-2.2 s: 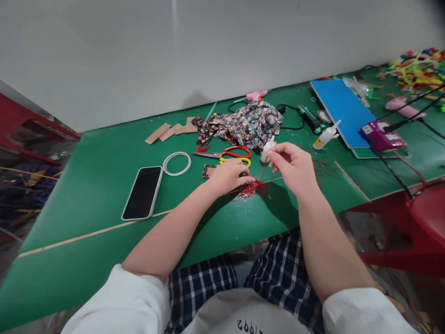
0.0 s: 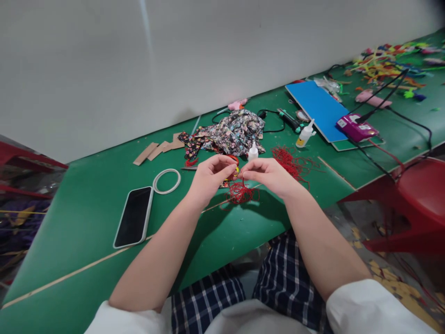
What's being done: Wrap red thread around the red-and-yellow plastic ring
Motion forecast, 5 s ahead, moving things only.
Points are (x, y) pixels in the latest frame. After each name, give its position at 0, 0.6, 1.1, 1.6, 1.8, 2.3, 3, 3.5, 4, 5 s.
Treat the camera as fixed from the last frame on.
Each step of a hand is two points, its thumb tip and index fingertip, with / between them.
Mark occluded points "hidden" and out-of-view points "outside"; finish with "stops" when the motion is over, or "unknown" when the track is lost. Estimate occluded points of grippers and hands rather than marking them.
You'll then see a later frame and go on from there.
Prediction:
red thread strands: (243, 183) (248, 178) (247, 183) (248, 186) (247, 186) (237, 192) (249, 186) (246, 189) (253, 184) (269, 187)
left hand: (238, 166)/(234, 166) (239, 170)/(238, 153) (224, 155)/(215, 141) (222, 155)/(214, 144) (224, 156)/(217, 145) (228, 159)/(225, 148) (234, 167)/(233, 164) (248, 185)/(253, 166) (242, 183)/(246, 178) (243, 173)/(243, 176)
right hand: (241, 175)/(242, 175) (247, 163)/(247, 164) (244, 175)/(246, 175) (247, 177)/(248, 176) (247, 175)/(247, 175) (236, 185)/(237, 185) (246, 178)/(246, 179) (246, 180)/(245, 182) (257, 171)/(258, 173) (267, 170)/(267, 171)

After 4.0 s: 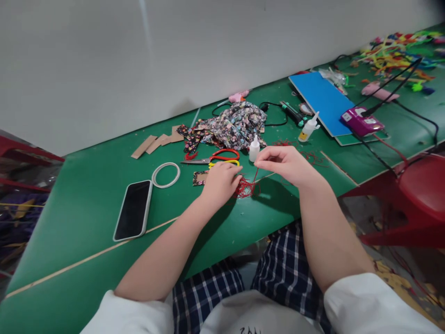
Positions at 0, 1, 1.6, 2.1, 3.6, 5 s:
red thread strands: (254, 178) (271, 181) (249, 173) (247, 169) (247, 172) (244, 175)
left hand: (243, 177)/(246, 173) (244, 167)/(244, 170) (239, 159)/(238, 162) (235, 157)/(235, 161) (242, 168)/(244, 167) (247, 168)/(248, 165)
right hand: (259, 165)/(260, 167) (269, 163)/(270, 165) (249, 159)/(250, 160) (246, 163)/(246, 164) (250, 161)/(250, 162) (247, 166)/(245, 168)

